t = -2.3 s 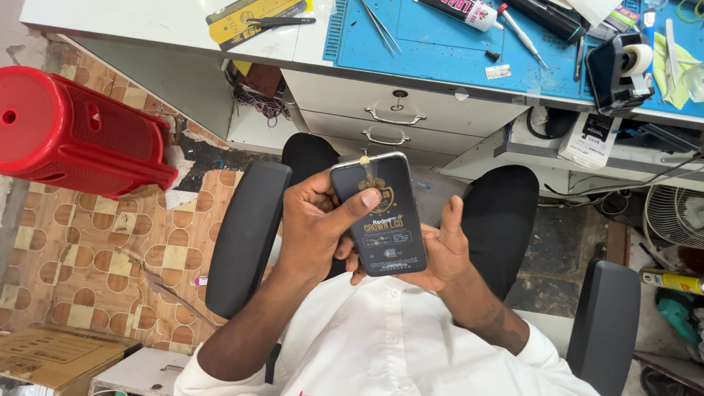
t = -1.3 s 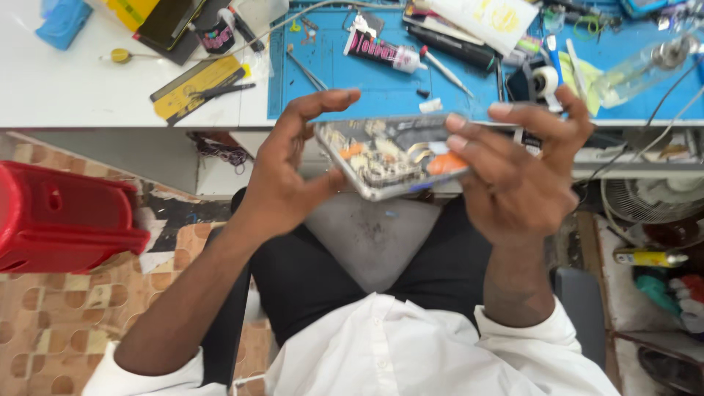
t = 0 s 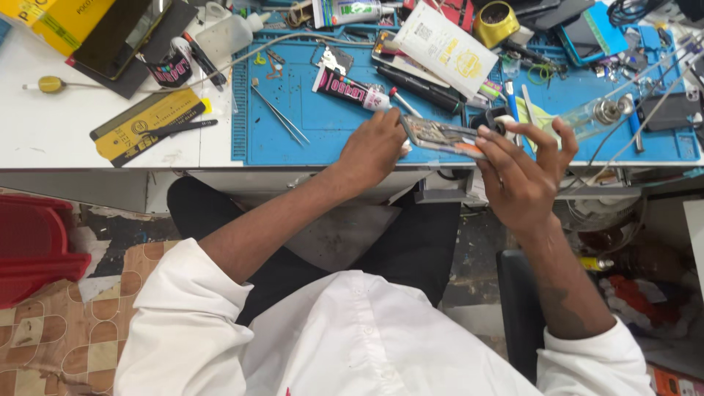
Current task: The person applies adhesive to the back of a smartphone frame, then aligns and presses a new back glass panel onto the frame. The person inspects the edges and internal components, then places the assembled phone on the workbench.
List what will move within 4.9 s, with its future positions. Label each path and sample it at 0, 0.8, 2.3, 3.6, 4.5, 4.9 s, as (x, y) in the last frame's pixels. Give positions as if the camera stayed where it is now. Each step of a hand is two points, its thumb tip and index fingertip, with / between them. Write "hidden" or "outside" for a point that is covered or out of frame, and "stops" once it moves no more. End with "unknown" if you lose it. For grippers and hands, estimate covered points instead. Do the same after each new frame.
smartphone with open back: (449, 137) (458, 145) (458, 138) (341, 129) (335, 115) (335, 115)
left hand: (405, 156)/(399, 137) (410, 156)/(413, 140) (387, 141)/(387, 122) (323, 172)/(314, 113) (322, 157)/(307, 99) (318, 159)/(301, 103)
right hand: (477, 153)/(480, 140) (486, 164)/(483, 158) (482, 158)/(480, 153) (366, 171)/(362, 150) (342, 76)/(350, 48) (338, 88)/(353, 66)

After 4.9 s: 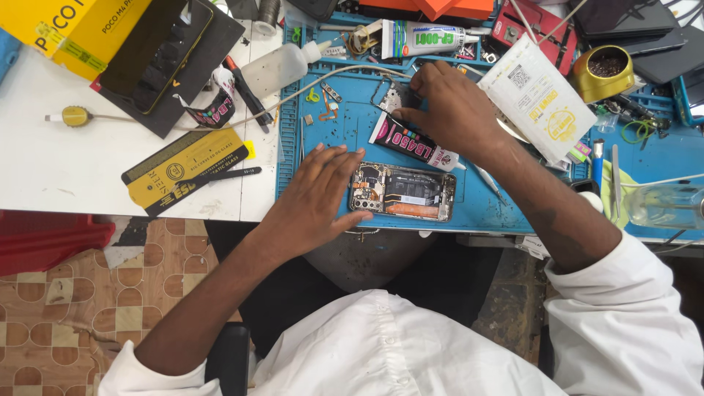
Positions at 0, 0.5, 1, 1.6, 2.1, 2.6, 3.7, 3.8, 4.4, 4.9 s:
black and silver motherboard cover plate: (399, 98) (417, 107) (399, 209) (394, 198) (381, 189) (383, 187) (377, 197) (379, 197) (390, 193) (400, 190)
left hand: (370, 216)/(357, 150) (321, 166)/(317, 139) (394, 259)/(395, 171) (389, 244)/(389, 174) (379, 225)/(382, 156) (383, 221)/(382, 153) (384, 245)/(373, 161) (383, 244)/(374, 163) (427, 215)/(418, 133) (403, 214)/(393, 137)
right hand: (397, 114)/(420, 87) (438, 116)/(443, 106) (417, 203)/(427, 203) (433, 192)/(426, 179) (402, 206)/(402, 161) (400, 219)/(404, 161) (398, 240)/(400, 170) (401, 237)/(403, 170) (408, 170)/(396, 160) (414, 246)/(427, 169)

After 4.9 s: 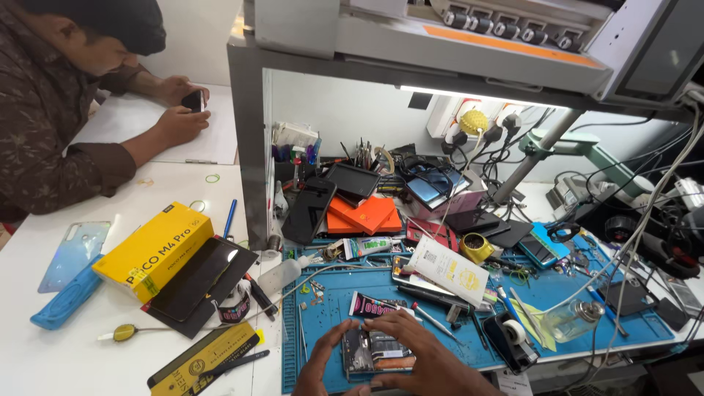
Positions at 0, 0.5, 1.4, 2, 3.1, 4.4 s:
black and silver motherboard cover plate: (356, 349) (356, 350) (339, 361) (339, 361) (332, 365) (347, 372)
left hand: (367, 379)/(347, 322) (359, 394)/(344, 329) (344, 380)/(341, 347) outside/(321, 350) outside/(323, 355) outside/(342, 363)
right hand: (374, 386)/(366, 324) (373, 389)/(365, 328) (376, 387)/(363, 345) (392, 390)/(375, 372) outside/(367, 380) outside/(356, 391)

